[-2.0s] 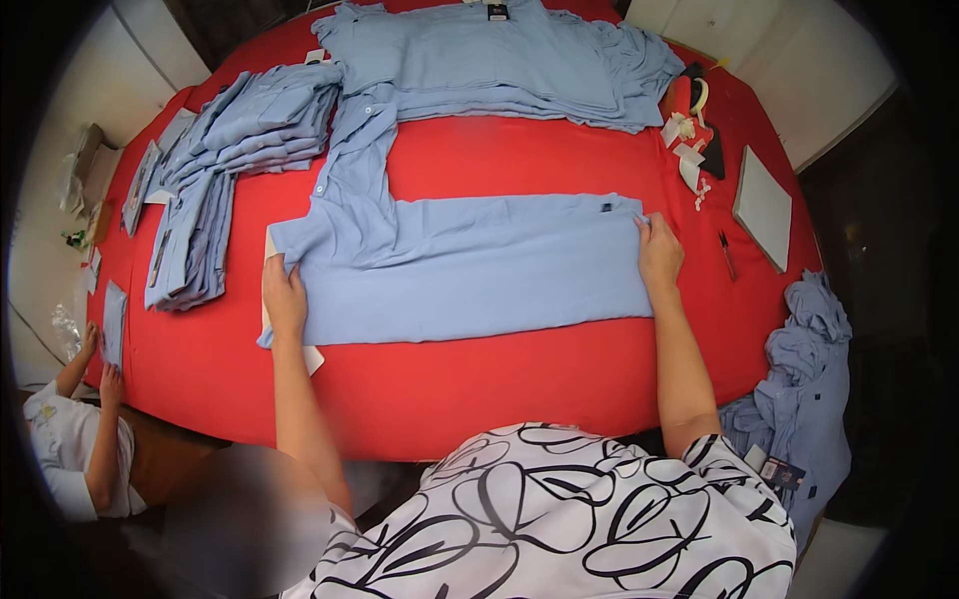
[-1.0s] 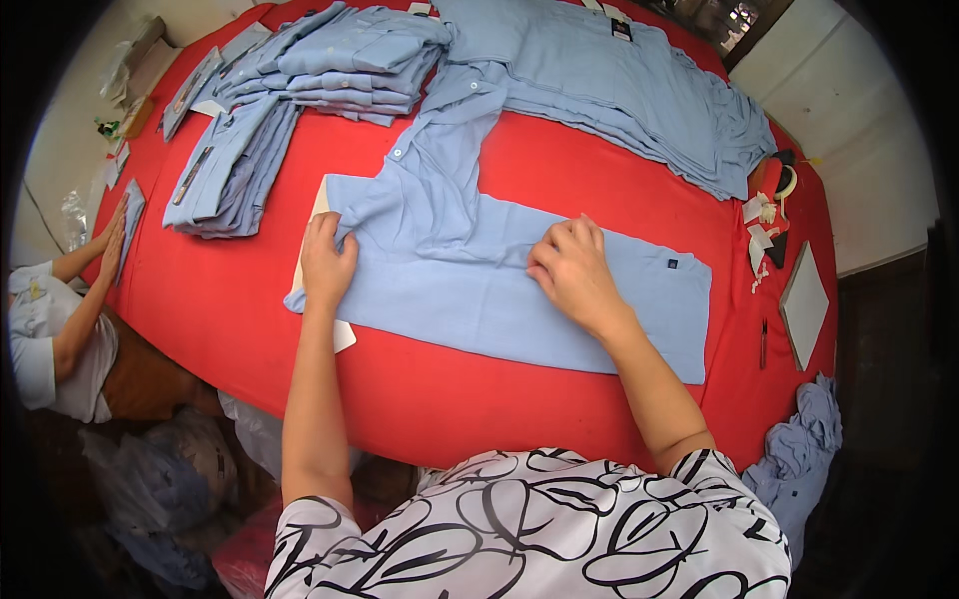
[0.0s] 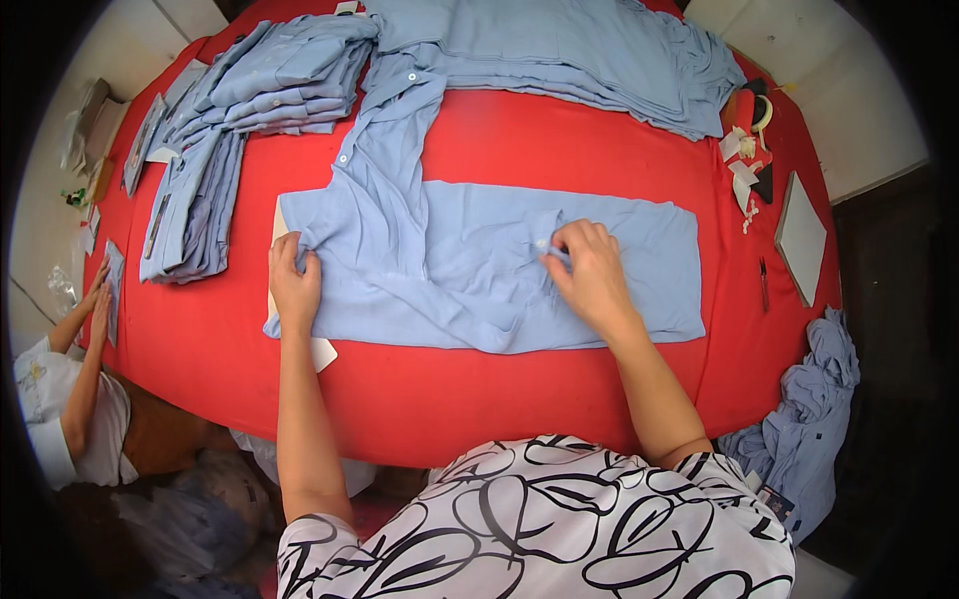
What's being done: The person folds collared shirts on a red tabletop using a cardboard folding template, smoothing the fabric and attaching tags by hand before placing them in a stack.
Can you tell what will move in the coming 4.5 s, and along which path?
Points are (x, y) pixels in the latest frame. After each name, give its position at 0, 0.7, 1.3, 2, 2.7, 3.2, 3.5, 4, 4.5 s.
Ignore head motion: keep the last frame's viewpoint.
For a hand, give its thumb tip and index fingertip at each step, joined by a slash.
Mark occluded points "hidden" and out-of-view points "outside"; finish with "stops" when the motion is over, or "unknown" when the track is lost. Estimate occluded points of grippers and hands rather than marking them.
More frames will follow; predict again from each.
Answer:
light blue collared shirt: (479, 267) (474, 271) (486, 277) (471, 313) (476, 337) (466, 334) (467, 337) (486, 295) (481, 288)
cream cardboard folding template: (279, 222) (278, 226) (276, 363) stops
left hand: (307, 253)/(298, 234) (308, 241)/(301, 238) (292, 297)/(279, 292) (444, 345)/(423, 309) (469, 427)/(446, 399) (459, 411)/(450, 394) (394, 362)/(369, 347) (400, 338)/(390, 319) (402, 329)/(403, 320)
right hand: (559, 261)/(559, 246) (618, 254)/(622, 223) (680, 345)/(684, 334) (511, 270)/(519, 247) (494, 379)/(497, 369) (497, 422)/(483, 415) (474, 424)/(462, 421) (420, 335)/(414, 319) (421, 328)/(425, 317)

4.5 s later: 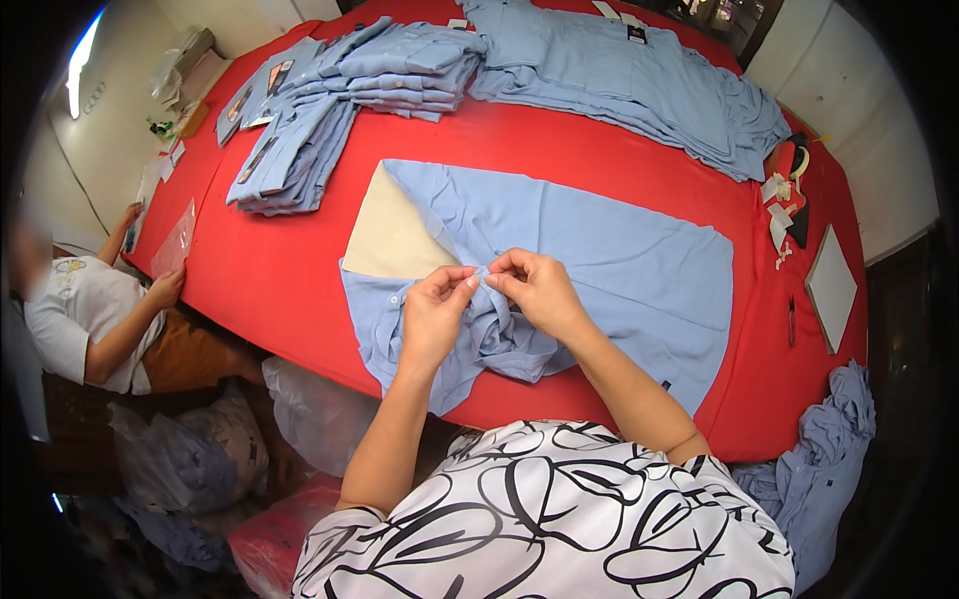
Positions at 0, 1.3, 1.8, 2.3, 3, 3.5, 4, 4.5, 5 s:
left hand: (474, 278)/(475, 274) (476, 281)/(475, 274) (478, 280)/(475, 273) (477, 280)/(475, 274) (467, 273)/(466, 273) (463, 276)/(456, 275) stops
right hand: (490, 280)/(495, 275) (490, 282)/(489, 281) (489, 277)/(489, 280) (488, 278)/(486, 279) (477, 287)/(479, 282) (475, 286)/(472, 279) (474, 284)/(477, 280) (474, 289)/(479, 288) (471, 285)/(474, 280)

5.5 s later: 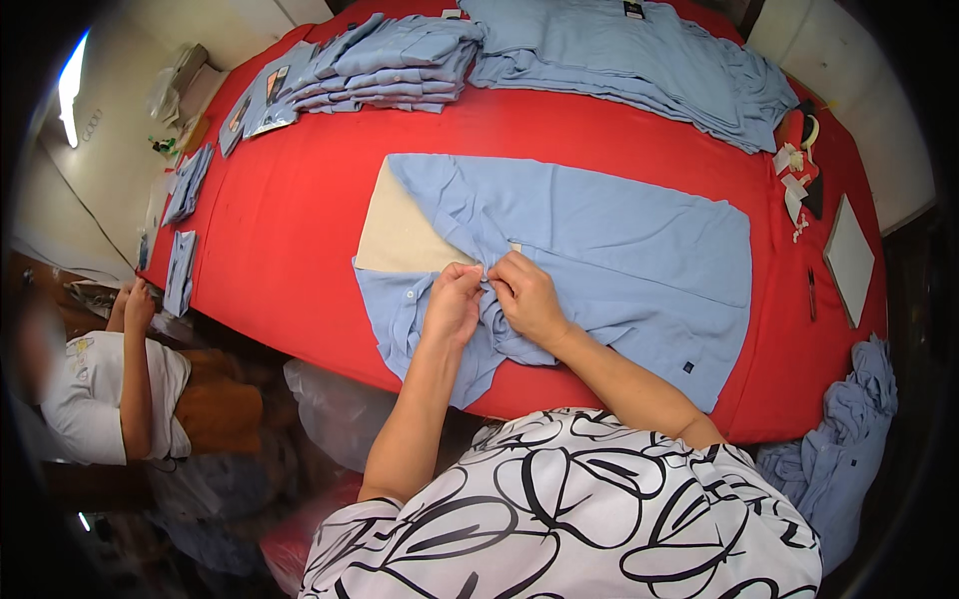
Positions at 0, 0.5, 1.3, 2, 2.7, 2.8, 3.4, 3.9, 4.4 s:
light blue collared shirt: (554, 261) (557, 259) (557, 262) (551, 268) (554, 272) (547, 270) (535, 262) (523, 261) (509, 261)
left hand: (476, 267)/(472, 268) (477, 272)/(471, 262) (463, 272)/(447, 262) (458, 272)/(449, 267) (406, 254)/(409, 233) (413, 247)/(419, 225) (380, 188)/(372, 186) (395, 160)/(388, 166) (357, 210)/(342, 200)
right hand: (494, 277)/(497, 274) (488, 272)/(491, 270) (480, 289)/(488, 265) (534, 335)/(532, 318) (524, 383)/(506, 379) (505, 382)/(487, 383) (523, 260)/(508, 237) (524, 234)/(518, 205) (504, 219)/(497, 190)

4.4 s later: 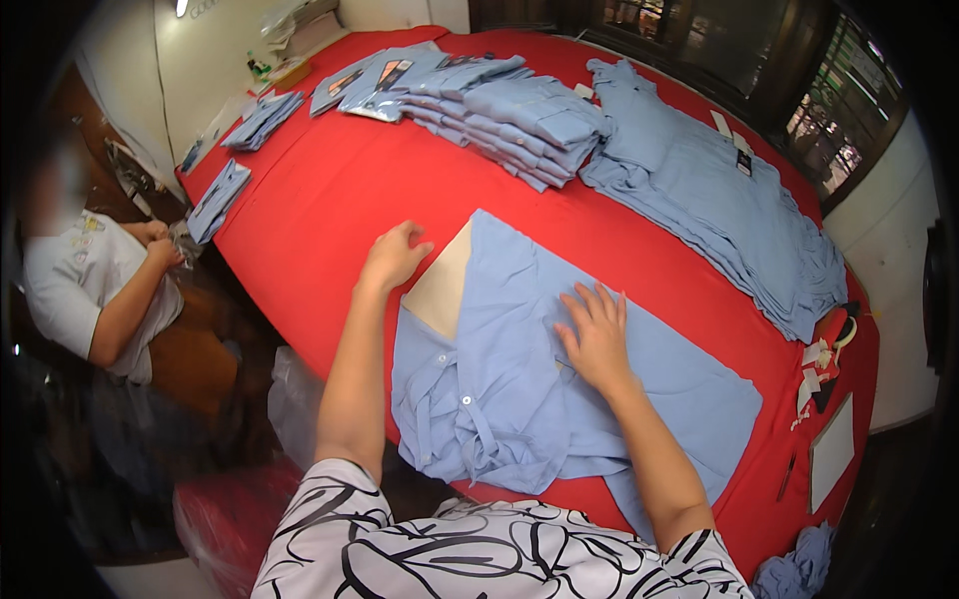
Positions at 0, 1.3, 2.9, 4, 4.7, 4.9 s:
light blue collared shirt: (548, 367) (568, 371) (580, 386) (612, 375) (617, 368) (617, 367)
left hand: (425, 248)/(413, 228) (475, 299)/(481, 273) (488, 319)/(489, 292) (477, 295)/(471, 275) (461, 256)/(454, 246) (460, 257)/(448, 248)
right hand: (561, 327)/(566, 297) (538, 383)/(538, 362) (574, 370)/(578, 348) (629, 505)/(649, 497) (750, 407)/(757, 403) (725, 420)/(742, 406)

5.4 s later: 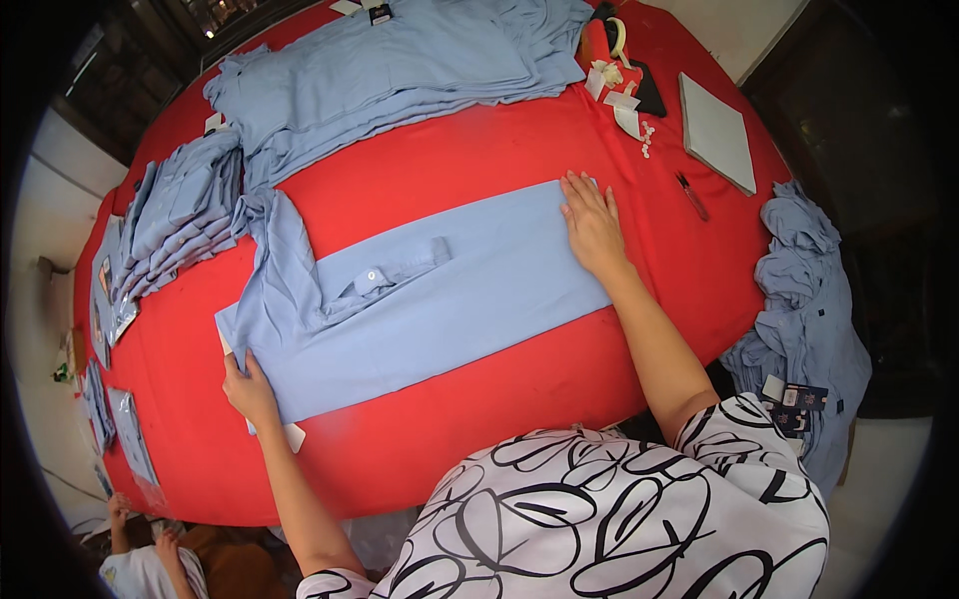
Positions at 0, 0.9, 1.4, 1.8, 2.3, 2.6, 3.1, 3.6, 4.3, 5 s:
light blue collared shirt: (412, 297) (424, 296) (389, 308) (375, 320) (352, 320) (318, 339) (362, 327) (377, 322) (374, 322) (389, 318)
left hand: (246, 352)/(238, 356) (245, 344)/(234, 344) (254, 344)/(241, 344) (257, 345)/(246, 344) (276, 365)/(250, 335) (274, 358)/(251, 338) (259, 358)/(249, 346) (261, 358)/(250, 351) (339, 344)/(324, 308) (394, 350)/(355, 280)
right hand: (569, 206)/(564, 182) (613, 258)/(614, 247) unknown

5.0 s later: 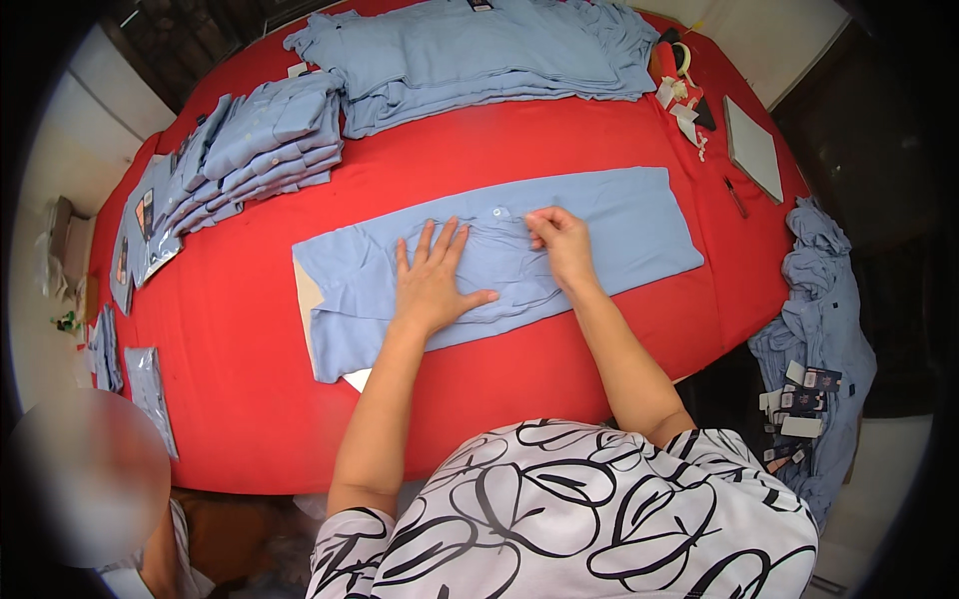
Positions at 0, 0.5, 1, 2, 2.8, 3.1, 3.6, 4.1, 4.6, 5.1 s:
light blue collared shirt: (491, 267) (518, 259) (511, 259) (473, 267) (469, 264) (460, 266) (395, 276) (419, 292) (496, 240) (487, 216)
cream cardboard folding template: (306, 292) (306, 292) (306, 292) (306, 292) (306, 292) (306, 292) (306, 292) (336, 295) (460, 312) (510, 295)
left hand: (492, 298)/(461, 228) (479, 270)/(463, 222) (558, 255)/(545, 217) (546, 252)/(524, 224) (520, 257)/(493, 210) (534, 249)/(494, 215) (348, 268)/(342, 259) (359, 314)/(350, 329) (506, 313)/(497, 313) (461, 310)/(446, 296)
right hand: (529, 218)/(530, 223) (757, 331)/(760, 351) (654, 210)/(666, 201) (583, 225)/(581, 198) (585, 239)/(579, 204) (584, 242)/(570, 200) (537, 244)/(515, 186) (449, 254)/(453, 207) (449, 233)/(437, 192) (485, 244)/(469, 236)

